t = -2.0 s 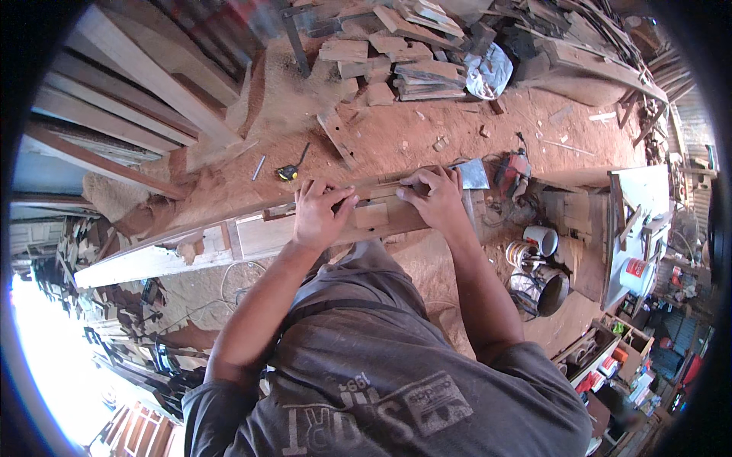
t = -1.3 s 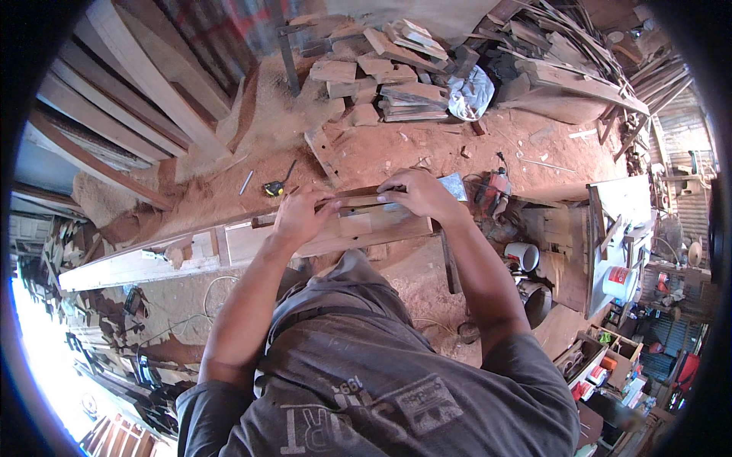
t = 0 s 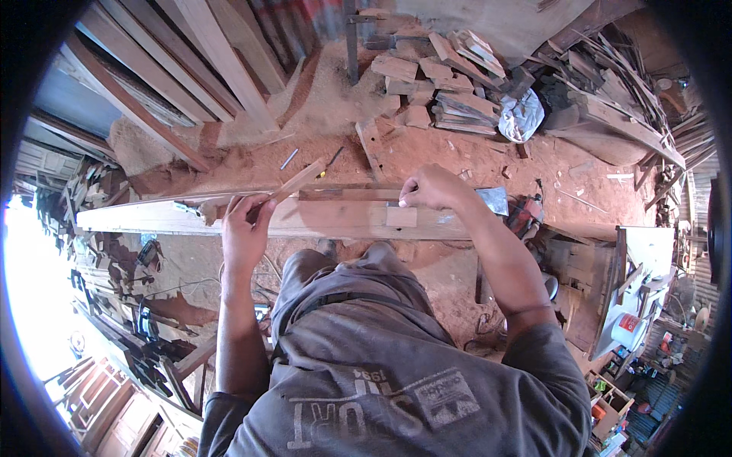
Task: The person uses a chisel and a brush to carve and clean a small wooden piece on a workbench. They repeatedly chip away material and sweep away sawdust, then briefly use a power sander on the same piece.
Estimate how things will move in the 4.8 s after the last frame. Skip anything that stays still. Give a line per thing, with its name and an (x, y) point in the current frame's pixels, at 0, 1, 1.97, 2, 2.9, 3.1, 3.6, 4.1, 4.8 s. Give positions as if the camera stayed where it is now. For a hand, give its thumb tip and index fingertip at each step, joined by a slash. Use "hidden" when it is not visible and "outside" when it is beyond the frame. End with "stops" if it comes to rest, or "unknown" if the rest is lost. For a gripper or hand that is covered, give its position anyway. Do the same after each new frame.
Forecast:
thin wooden strip: (296, 182) (291, 186) (248, 198) (247, 198) (277, 194) (309, 192) (385, 232) (363, 222) (375, 215)
left hand: (272, 203)/(266, 197) (266, 208)/(261, 201) (234, 227)/(229, 222) (236, 228)/(231, 223) (255, 216)/(252, 211) (286, 211)/(282, 204) (362, 241)/(358, 224) (339, 226)/(335, 208) (346, 224)/(347, 210)
right hand: (406, 206)/(407, 198) (408, 205)/(413, 200) (309, 221)/(311, 197) (308, 222)/(310, 196) (318, 228)/(323, 200) (345, 224)/(350, 206) (420, 230)/(413, 229) (431, 194)/(440, 187) (443, 208)/(444, 205)

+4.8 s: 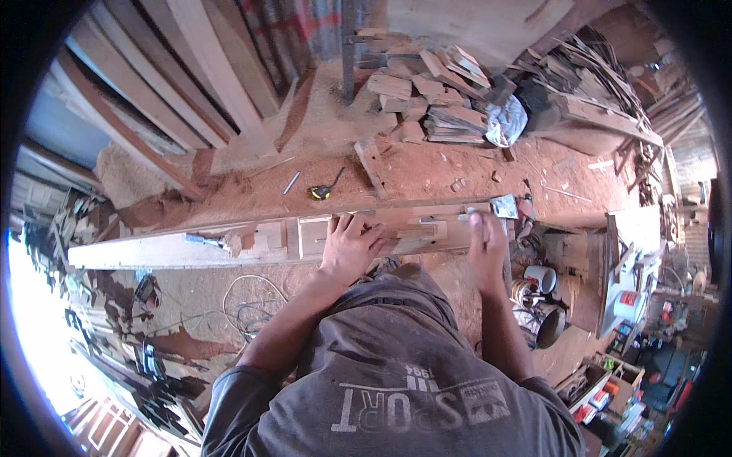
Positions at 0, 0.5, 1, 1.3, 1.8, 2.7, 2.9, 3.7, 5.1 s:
red circular saw: hidden hidden hidden (147, 297) (147, 297) (147, 297) (148, 299) (146, 283) (287, 316)
left hand: (382, 243)/(382, 229) (388, 238)/(390, 225) (404, 275)/(409, 261) (339, 316)/(342, 307) (225, 334)/(238, 308) (206, 361)/(214, 362) (192, 357)/(199, 356) (98, 372)/(97, 372) (185, 306)/(182, 297)
right hand: (472, 219)/(471, 217) (423, 293)/(423, 296) (418, 291)/(408, 289) (391, 291)/(389, 289) (272, 297)/(287, 293) (134, 306)/(139, 304) (139, 307)/(142, 302) (135, 292)/(139, 287) (262, 310)/(279, 313)

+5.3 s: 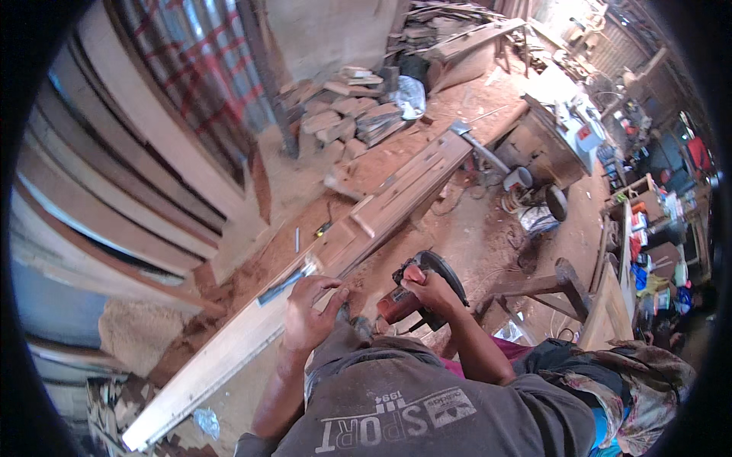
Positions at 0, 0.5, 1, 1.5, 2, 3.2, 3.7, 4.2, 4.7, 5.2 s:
thin wooden strip: hidden (426, 173) (426, 173) (426, 173) (426, 173) (426, 173) (452, 152) stops
red circular saw: (419, 292) (476, 249) (498, 235) (491, 225) (483, 219) (523, 168) (492, 155) (487, 150) stops
wooden-handled axe: (477, 146) (477, 146) (489, 112) (378, 184) (350, 224) (357, 218) stops
left hand: (343, 294)/(336, 285) (466, 206)/(468, 187) (481, 123)/(483, 111) (404, 177)/(392, 152) (372, 218)/(356, 200) (446, 165)/(439, 154) (445, 163)/(443, 158) (448, 170)/(443, 158) stops
right hand: (405, 284)/(415, 289) (477, 231)/(476, 241) (493, 221)/(492, 227) (486, 213)/(488, 219) (479, 208)/(481, 211) (534, 166)/(532, 168) (500, 148)/(500, 150) (496, 140)/(495, 141) stops

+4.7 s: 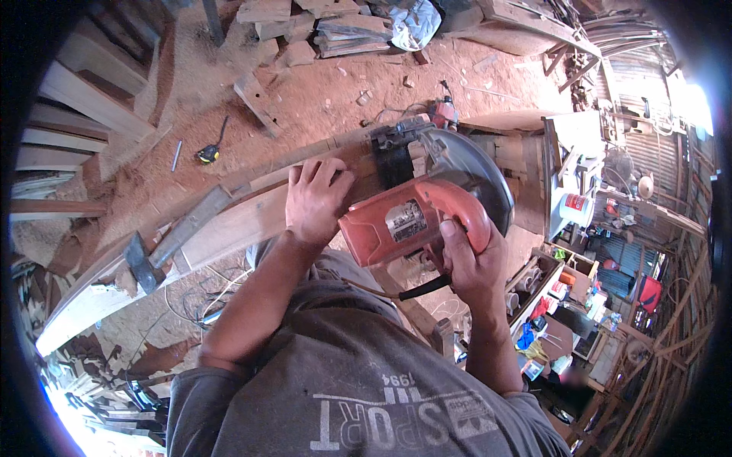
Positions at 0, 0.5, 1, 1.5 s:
red circular saw: (428, 206) (426, 201) (426, 195) (423, 187)
left hand: (348, 194)/(350, 177) (351, 198)/(349, 180) (340, 203)/(353, 177) (339, 207)/(354, 176)
right hand: (445, 224)/(448, 209) (443, 223)/(445, 210) (442, 219)/(445, 199) (439, 209)/(442, 194)

